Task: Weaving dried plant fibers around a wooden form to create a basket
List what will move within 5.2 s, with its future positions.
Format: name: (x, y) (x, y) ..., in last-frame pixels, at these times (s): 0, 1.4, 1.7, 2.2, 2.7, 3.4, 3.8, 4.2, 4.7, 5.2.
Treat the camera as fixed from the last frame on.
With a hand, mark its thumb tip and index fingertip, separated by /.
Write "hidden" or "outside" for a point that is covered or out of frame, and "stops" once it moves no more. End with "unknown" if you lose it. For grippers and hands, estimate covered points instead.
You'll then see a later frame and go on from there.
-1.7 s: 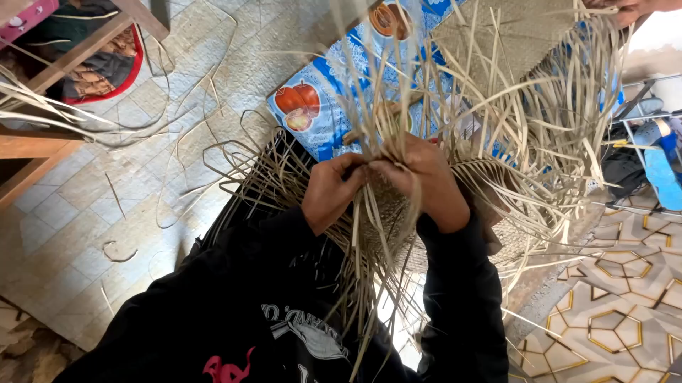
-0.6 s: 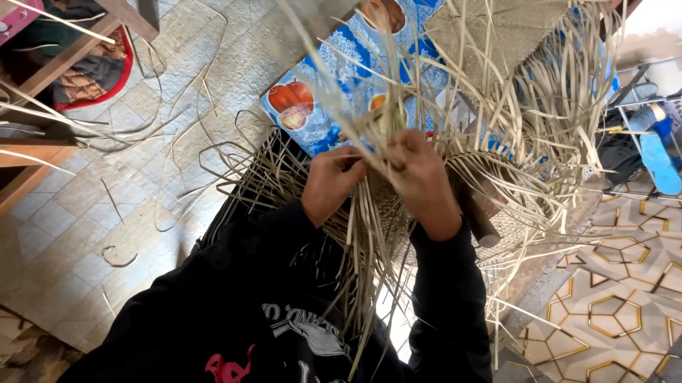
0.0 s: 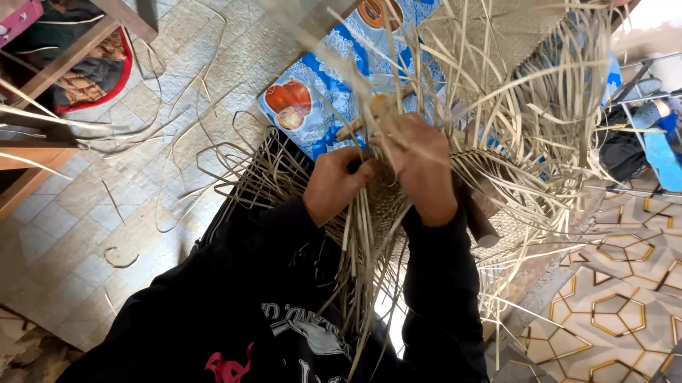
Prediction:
left hand: (366, 159)/(370, 157) (391, 143)/(387, 137) (379, 168)/(364, 177) (388, 154)/(394, 146) (401, 143)/(383, 166) (398, 149)/(397, 152) (400, 142)/(384, 164) (400, 146)/(400, 141) (412, 144)/(382, 162) (420, 132)/(389, 153)
right hand: (376, 134)/(383, 128) (399, 172)/(392, 161) (390, 143)/(388, 138) (402, 152)/(404, 152) (401, 175)/(393, 164) (402, 157)/(402, 155) (404, 180)/(405, 149) (400, 149)/(413, 147) (409, 173)/(419, 156) (419, 132)/(430, 130)

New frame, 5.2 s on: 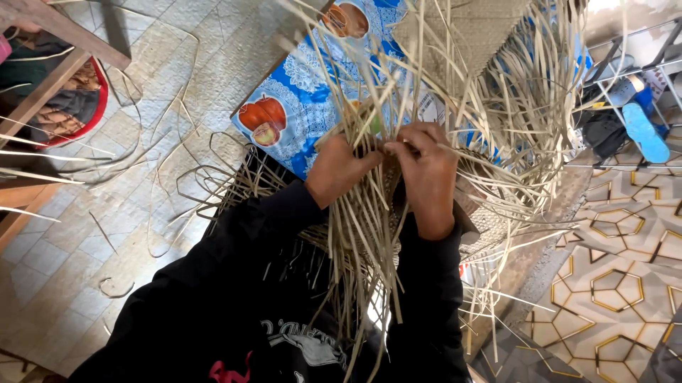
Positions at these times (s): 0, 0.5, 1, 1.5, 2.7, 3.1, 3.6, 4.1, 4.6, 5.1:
partly woven straw basket: (426, 197) (429, 197) (429, 194) (431, 196) (435, 210) (439, 212) (439, 214) (436, 212) stops
round wooden form with handle: (444, 187) (444, 187) (444, 187) (444, 187) (444, 187) (444, 187) (444, 187) (449, 204) (443, 200) (444, 197)
left hand: (391, 136)/(362, 160) (395, 139)/(362, 164) (384, 148)/(364, 168) (400, 141)/(363, 167) (386, 142)/(347, 159) (405, 160)/(382, 161) (385, 168)/(375, 159) (385, 189)/(359, 175) (377, 189)/(366, 175) (339, 160)/(344, 183)
right hand: (389, 136)/(400, 133) (392, 173)/(387, 163) (405, 136)/(388, 130) (400, 177)/(398, 183) (341, 341)/(318, 326) (329, 227)/(385, 171) (436, 242)/(503, 265) (452, 218)/(467, 219) (448, 212)/(463, 213) (329, 230)/(356, 198)

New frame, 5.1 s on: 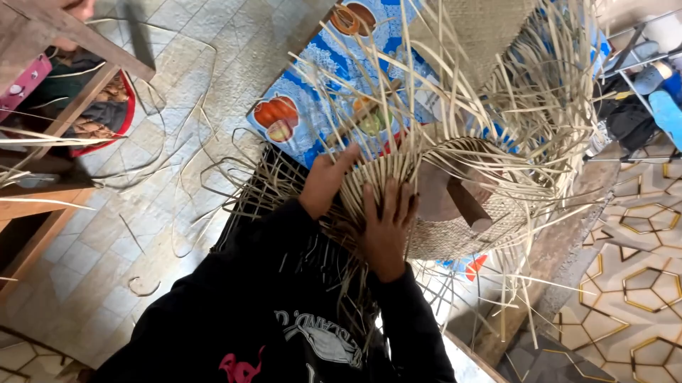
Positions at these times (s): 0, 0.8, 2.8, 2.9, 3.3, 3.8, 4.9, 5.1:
bundle of loose dried fiber strips: (269, 186) (269, 186) (266, 204) (262, 203) (263, 206) (263, 207) (268, 209) (270, 207)
left hand: (348, 151)/(353, 174) (221, 166)/(225, 160) unknown
right hand: (339, 218)/(365, 185) (413, 312)/(430, 294) (286, 255)/(311, 197) (290, 254)/(314, 196) (294, 248)/(316, 198) (327, 236)/(318, 208) (328, 235)/(319, 207) (328, 236)/(321, 203)

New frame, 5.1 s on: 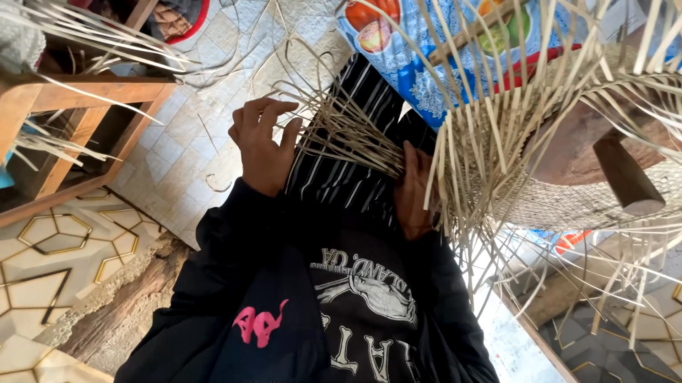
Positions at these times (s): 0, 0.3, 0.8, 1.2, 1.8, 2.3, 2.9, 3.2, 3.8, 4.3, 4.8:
bundle of loose dried fiber strips: (350, 134) (349, 132) (345, 129) (344, 128) (341, 126) (349, 129) (349, 133) (346, 134) (326, 115) (311, 92) (341, 127)
left hand: (301, 121)/(295, 109) (297, 134)/(292, 134) (295, 118)/(297, 118) (297, 107)/(292, 113) (320, 125)/(311, 126) (292, 109)/(286, 107) (348, 131)/(341, 125) (347, 129)/(340, 126) (416, 131)/(424, 106) (450, 90)/(472, 59) (388, 160)/(395, 122)
right hand: (406, 176)/(407, 137) (405, 176)/(405, 141) (402, 168)/(400, 155) (399, 162)/(395, 154) (397, 167)/(398, 162) (392, 168)/(396, 157) (404, 163)/(398, 157) (401, 174)/(397, 149) (420, 158)/(415, 149) (455, 139)/(451, 128) (419, 202)/(417, 192)

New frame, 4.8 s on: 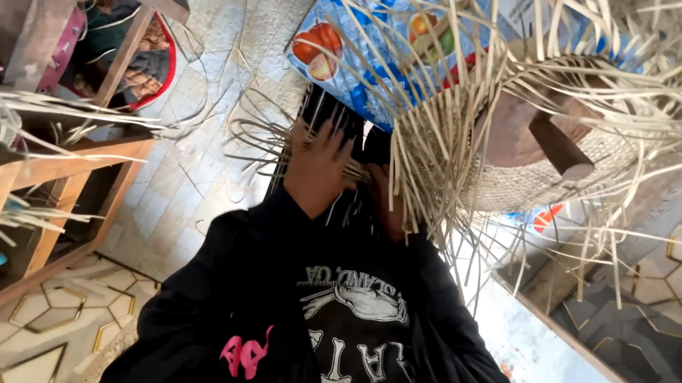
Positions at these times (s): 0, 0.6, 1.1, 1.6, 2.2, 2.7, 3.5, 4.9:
bundle of loose dried fiber strips: (309, 154) (322, 180) (329, 177) (310, 171) (311, 161) (309, 161) (308, 161) (311, 166)
left hand: (356, 177)/(354, 141) (361, 193)/(352, 184) (366, 204)/(354, 184) (354, 167)/(353, 139) (259, 185)/(257, 199) (275, 170)/(273, 168) (286, 166)/(286, 172) (310, 158)/(306, 158)
right hand: (398, 210)/(395, 202) (429, 245)/(427, 233) (376, 257)/(366, 238) (373, 193)/(364, 169) (366, 187)/(364, 172) (369, 187)/(368, 180) (366, 187)/(365, 181) (371, 189)/(363, 177)

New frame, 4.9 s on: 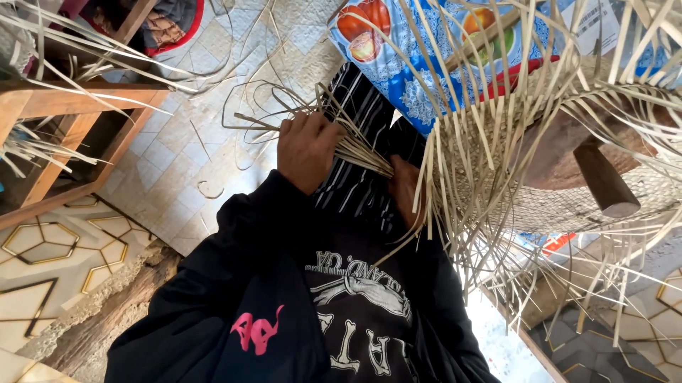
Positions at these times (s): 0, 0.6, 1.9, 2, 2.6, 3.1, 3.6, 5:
bundle of loose dried fiber strips: (339, 140) (334, 140) (340, 136) (339, 134) (343, 132) (335, 123) (333, 123) (333, 148)
left hand: (342, 132)/(338, 130) (341, 138)/(343, 152) (303, 138)/(309, 129) (302, 142)/(308, 135) (327, 144)/(322, 143) (316, 143)/(312, 141) (323, 131)/(319, 137) (279, 153)/(292, 157)
right hand: (394, 176)/(388, 162) (391, 175)/(387, 155) (396, 172)/(391, 164) (391, 166)/(392, 170) (365, 171)/(384, 169) (389, 144)/(389, 168) (385, 153)/(388, 152) (392, 168)/(388, 150)

